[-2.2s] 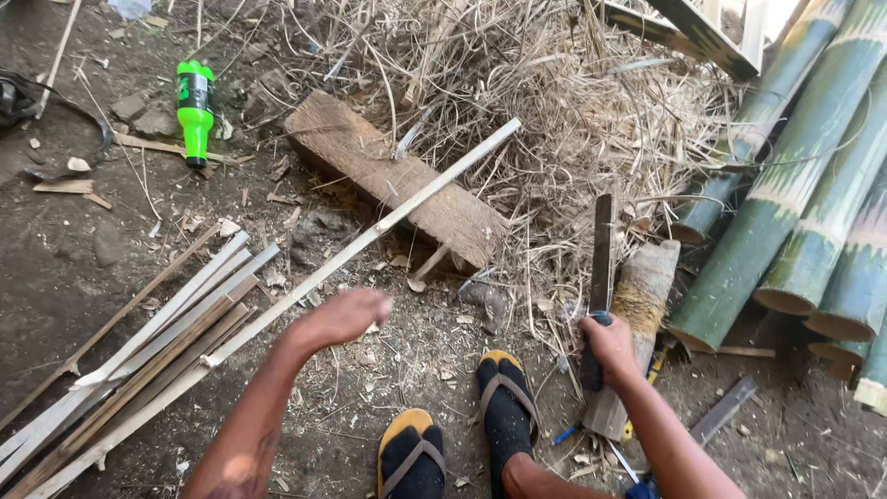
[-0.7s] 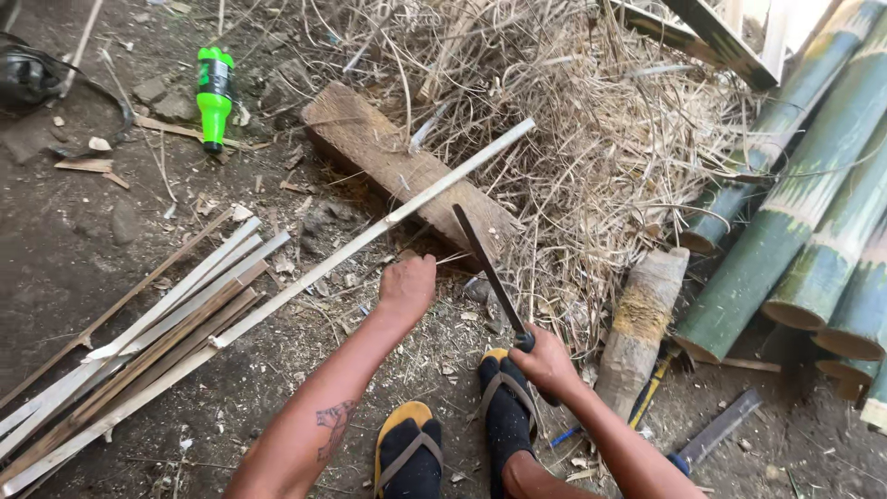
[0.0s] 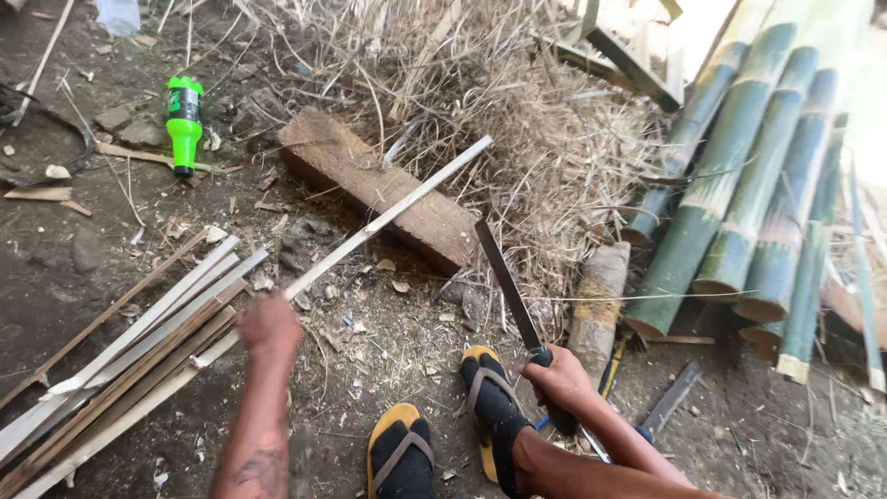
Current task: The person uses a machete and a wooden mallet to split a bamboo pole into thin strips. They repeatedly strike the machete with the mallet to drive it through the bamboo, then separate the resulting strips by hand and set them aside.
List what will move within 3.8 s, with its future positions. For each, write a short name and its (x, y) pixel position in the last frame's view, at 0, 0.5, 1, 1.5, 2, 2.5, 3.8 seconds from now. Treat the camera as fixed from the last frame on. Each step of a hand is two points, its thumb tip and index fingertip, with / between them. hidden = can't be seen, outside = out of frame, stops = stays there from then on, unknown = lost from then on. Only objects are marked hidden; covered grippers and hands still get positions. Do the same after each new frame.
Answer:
machete with dark handle: (521, 319) (537, 300) (453, 287) (446, 284) (459, 299) (453, 311) (423, 308)
long pale bamboo strip: (277, 302) (380, 257) (417, 248) (422, 259) (420, 274) (422, 286) (437, 242)
left hand: (287, 302)/(291, 305) (406, 252)/(400, 218) (314, 305)/(315, 307) (328, 373)/(314, 374) (328, 390)/(317, 395) (316, 430)/(305, 435) (356, 333)/(349, 341)
right hand: (526, 369)/(537, 373) (520, 355)/(530, 358) (481, 342)/(492, 327) (493, 332)/(501, 323) (485, 361)/(502, 347) (471, 381)/(492, 376) (451, 346)/(471, 351)

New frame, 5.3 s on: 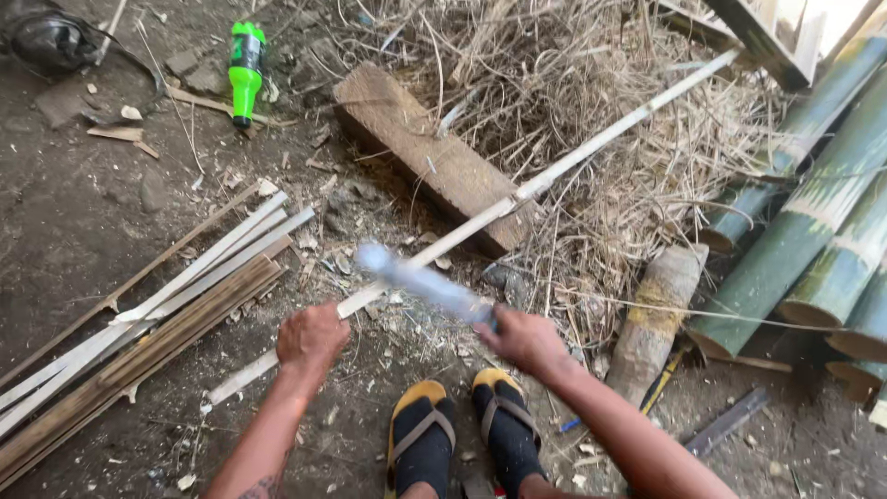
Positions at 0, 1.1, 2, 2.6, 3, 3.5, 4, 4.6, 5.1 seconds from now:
machete with dark handle: (441, 291) (431, 300) (458, 275) (510, 238) (464, 269) (430, 321) (545, 213) (445, 294) (523, 239)
long pale bamboo strip: (471, 227) (477, 216) (445, 246) (398, 280) (411, 263) (415, 280) (395, 279) (349, 308) (344, 321)
left hand: (334, 321)/(329, 334) (327, 329)/(323, 332) (392, 280)/(386, 288) (330, 331)/(324, 331) (347, 317)/(341, 324) (333, 343)/(329, 346) (398, 293)/(383, 297) (351, 313)/(351, 314) (324, 337)/(321, 345)
right hand: (478, 335)/(502, 335) (500, 321)/(514, 315) (509, 295)/(530, 304) (524, 280)/(543, 296) (485, 317)/(510, 305) (492, 330)/(514, 330) (540, 271)/(554, 292) (508, 302)/(531, 308) (523, 288)/(540, 288)

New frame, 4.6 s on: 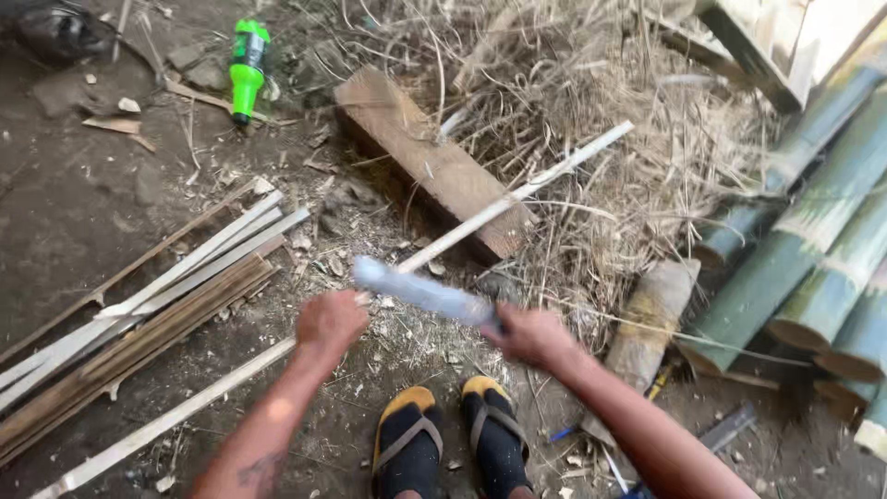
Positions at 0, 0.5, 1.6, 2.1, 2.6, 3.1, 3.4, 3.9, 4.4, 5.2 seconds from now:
machete with dark handle: (437, 298) (516, 243) (464, 272) (480, 257) (435, 321) (500, 256) (586, 235) (550, 271) (507, 261) (456, 285)
long pale bamboo strip: (340, 312) (334, 325) (332, 331) (322, 333) (333, 344) (307, 349) (359, 305) (445, 243) (497, 202) (480, 230)
left hand: (342, 317)/(341, 318) (314, 341)/(310, 349) (361, 316)/(354, 322) (330, 332)/(327, 334) (350, 338)/(339, 343) (314, 353)/(312, 355) (380, 309)/(359, 291) (346, 339)/(340, 322) (393, 317)/(399, 326) (380, 328)/(378, 334)
right hand: (500, 307)/(524, 313) (515, 293)/(532, 293) (497, 314)/(517, 320) (527, 302)/(543, 310) (481, 348)/(506, 334) (541, 303)/(557, 309) (579, 285)/(577, 310) (544, 313)/(546, 338) (522, 317)/(548, 320) (483, 335)/(508, 344)

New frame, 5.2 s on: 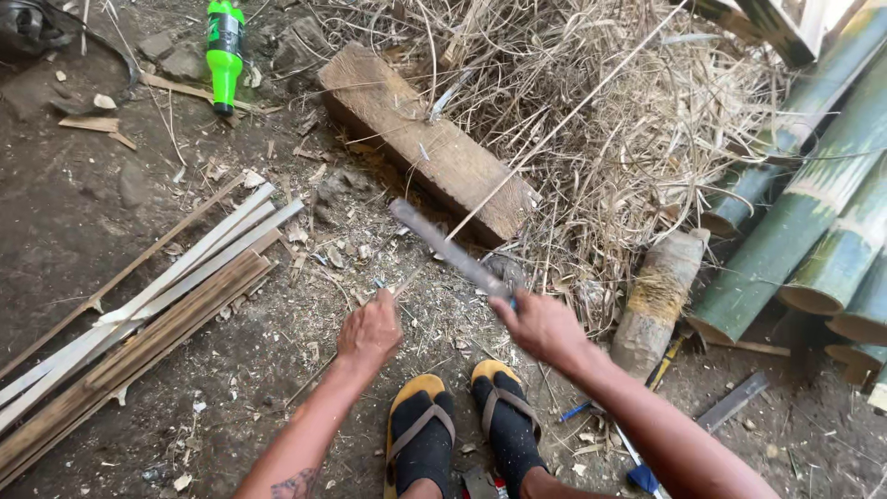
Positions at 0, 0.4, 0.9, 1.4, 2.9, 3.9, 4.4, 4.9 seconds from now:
machete with dark handle: (462, 259) (478, 237) (496, 211) (509, 218) (431, 290) (478, 242) (425, 290) (415, 301)
long pale bamboo strip: (485, 202) (476, 202) (492, 191) (477, 207) (463, 205) (438, 227) (456, 211) (465, 201)
left hand: (387, 305)/(385, 311) (365, 308)/(356, 322) (339, 314)/(333, 331) (334, 316)/(324, 324) (330, 316)/(329, 322) (282, 346)/(278, 345) (327, 335)/(325, 348) (335, 329)/(333, 342)
right hand: (490, 309)/(516, 318) (516, 281)/(534, 286) (535, 256)/(549, 271) (528, 259)/(546, 268) (465, 330)/(497, 319) (530, 266)/(548, 270) (470, 316)/(496, 312) (452, 342)/(481, 343)

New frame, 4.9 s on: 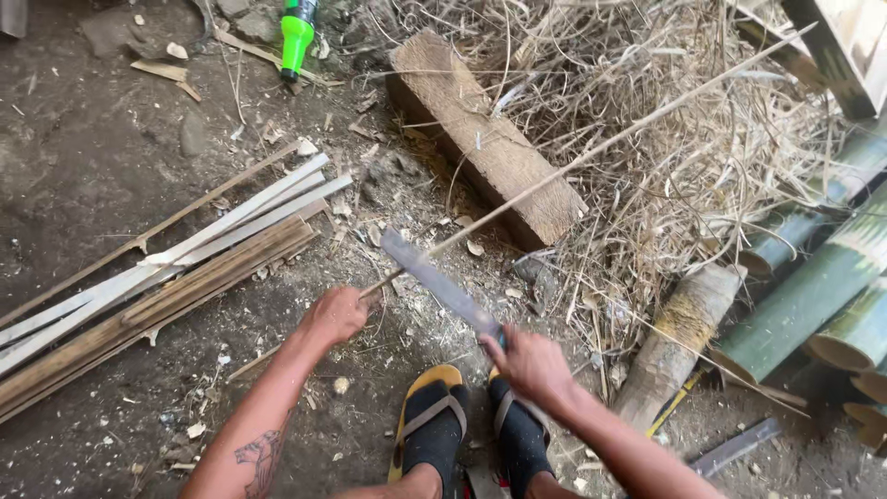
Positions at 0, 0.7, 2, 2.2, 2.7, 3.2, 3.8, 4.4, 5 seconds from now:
machete with dark handle: (450, 294) (580, 214) (638, 201) (469, 286) (537, 239) (636, 214) (509, 251) (565, 207) (581, 203)
long pale bamboo strip: (513, 202) (474, 225) (384, 273) (412, 269) (399, 280) (409, 274) (418, 262) (415, 260) (365, 292)
left hand: (363, 307)/(358, 320) (298, 327)/(288, 342) (313, 318)/(307, 337) (381, 296)/(367, 313) (387, 294)/(378, 303) (338, 307)/(334, 313) (339, 309)/(341, 313) (456, 251)/(442, 259) (384, 279)/(385, 290)
right hand: (482, 340)/(509, 347) (579, 269)/(599, 281) (626, 251)/(637, 274) (516, 324)/(538, 323) (563, 299)/(577, 309) (625, 263)/(634, 280) (545, 294)/(563, 303) (577, 254)/(596, 278) (587, 258)/(603, 282)

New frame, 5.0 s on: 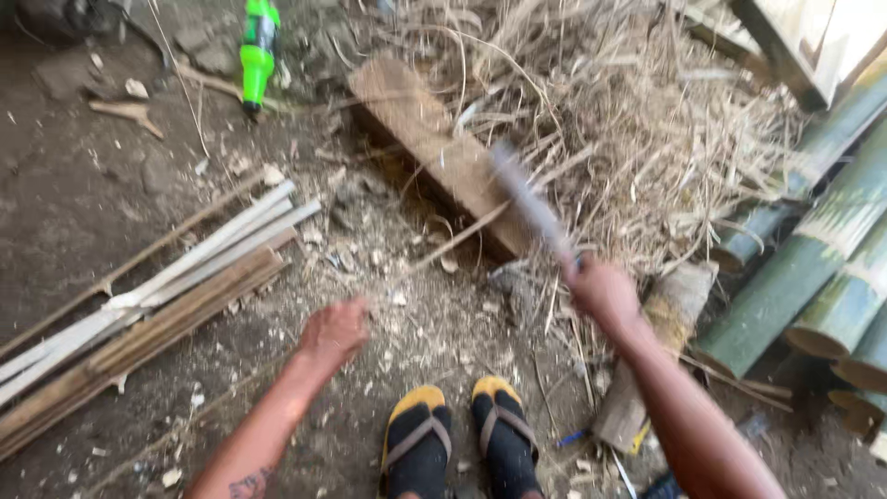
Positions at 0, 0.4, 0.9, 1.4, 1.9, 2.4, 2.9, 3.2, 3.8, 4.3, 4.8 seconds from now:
machete with dark handle: (538, 215) (578, 198) (544, 229) (438, 316) (478, 272) (570, 213) (694, 237) (692, 302) (561, 363) (558, 344) (530, 366)
long pale bamboo strip: (340, 322) (311, 338) (304, 345) (353, 320) (369, 315) (320, 341) (362, 315) (384, 302) (380, 311) (377, 337) (356, 329)
left hand: (357, 307)/(359, 318) (308, 343)/(308, 356) (302, 352)/(292, 365) (367, 312)/(362, 323) (372, 320)/(374, 335) (328, 342)/(325, 351) (364, 325)/(354, 287) (512, 274)/(510, 260) (541, 232)/(554, 213) (541, 244)/(546, 249) (458, 293)/(467, 267)
right hand: (549, 267)/(567, 288) (585, 250)/(599, 266) (561, 274)/(577, 284) (488, 340)/(510, 341) (519, 314)/(536, 322) (578, 262)/(599, 281) (705, 274)/(734, 295) (726, 344)/(771, 366) (528, 398)/(536, 397) (530, 393)/(534, 395) (505, 404)/(510, 410)

